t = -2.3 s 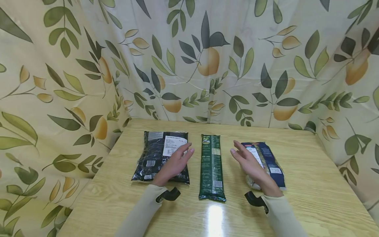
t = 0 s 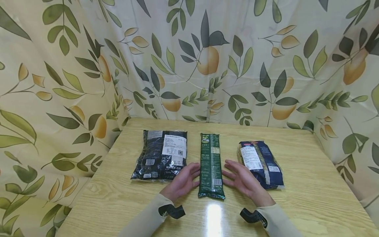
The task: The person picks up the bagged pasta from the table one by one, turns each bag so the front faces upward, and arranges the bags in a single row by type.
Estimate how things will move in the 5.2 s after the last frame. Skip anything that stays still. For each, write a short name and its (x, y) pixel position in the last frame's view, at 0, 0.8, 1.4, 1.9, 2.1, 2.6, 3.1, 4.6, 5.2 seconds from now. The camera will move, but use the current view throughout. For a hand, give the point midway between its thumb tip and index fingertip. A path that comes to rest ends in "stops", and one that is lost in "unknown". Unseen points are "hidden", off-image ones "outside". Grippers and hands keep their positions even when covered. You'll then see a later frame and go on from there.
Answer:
long green spaghetti bag: (211, 165) (211, 164) (211, 164) (211, 164) (211, 163) (210, 164) (211, 164) (220, 164) (221, 164)
left hand: (207, 165) (209, 163) (208, 162) (207, 162) (207, 162) (208, 164) (210, 166) (220, 169) (222, 171)
right hand: (235, 161) (233, 160) (232, 161) (230, 162) (228, 161) (226, 163) (227, 163) (236, 163) (235, 164)

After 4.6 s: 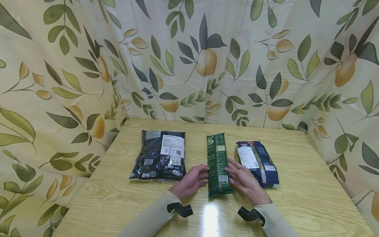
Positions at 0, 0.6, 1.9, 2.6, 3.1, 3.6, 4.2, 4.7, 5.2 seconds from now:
long green spaghetti bag: (218, 163) (218, 164) (214, 163) (212, 162) (211, 161) (210, 161) (205, 161) stops
right hand: (233, 162) (233, 163) (226, 161) (222, 161) (220, 162) (217, 162) (211, 165) (218, 164) (220, 166)

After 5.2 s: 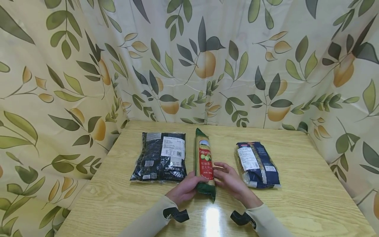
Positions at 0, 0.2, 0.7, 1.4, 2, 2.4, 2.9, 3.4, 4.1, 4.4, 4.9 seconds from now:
left hand: (215, 174) (214, 174) (214, 176) (214, 175) (213, 175) (211, 175) (211, 178) (210, 176) (209, 170) (209, 168) (210, 164)

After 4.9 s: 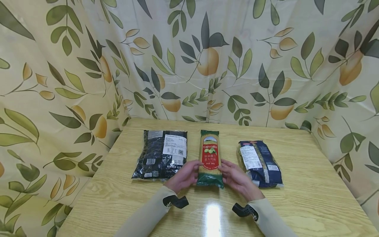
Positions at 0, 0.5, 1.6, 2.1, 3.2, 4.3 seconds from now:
left hand: (212, 163) (212, 160) (213, 158) (213, 158) (212, 154) (234, 146)
right hand: (226, 162) (225, 159) (227, 156) (227, 155) (237, 145) (278, 133)

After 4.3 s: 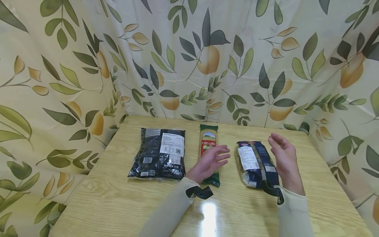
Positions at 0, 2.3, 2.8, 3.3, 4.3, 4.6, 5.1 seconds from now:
left hand: (232, 147) (247, 163) (249, 163) (248, 161) (247, 160) (247, 161) (250, 163)

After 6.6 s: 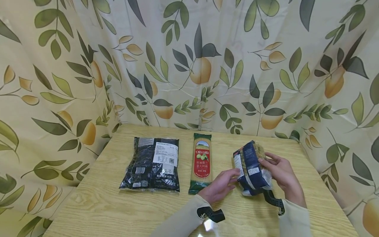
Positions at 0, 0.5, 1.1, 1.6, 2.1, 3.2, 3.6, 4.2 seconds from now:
navy blue pasta bag: (252, 168) (248, 167) (244, 166) (241, 166) (237, 166) (234, 166) stops
left hand: (247, 172) (246, 170) (244, 170) (243, 170) (241, 166) stops
right hand: (269, 155) (264, 154) (261, 152) (256, 154) (251, 155) (254, 161) stops

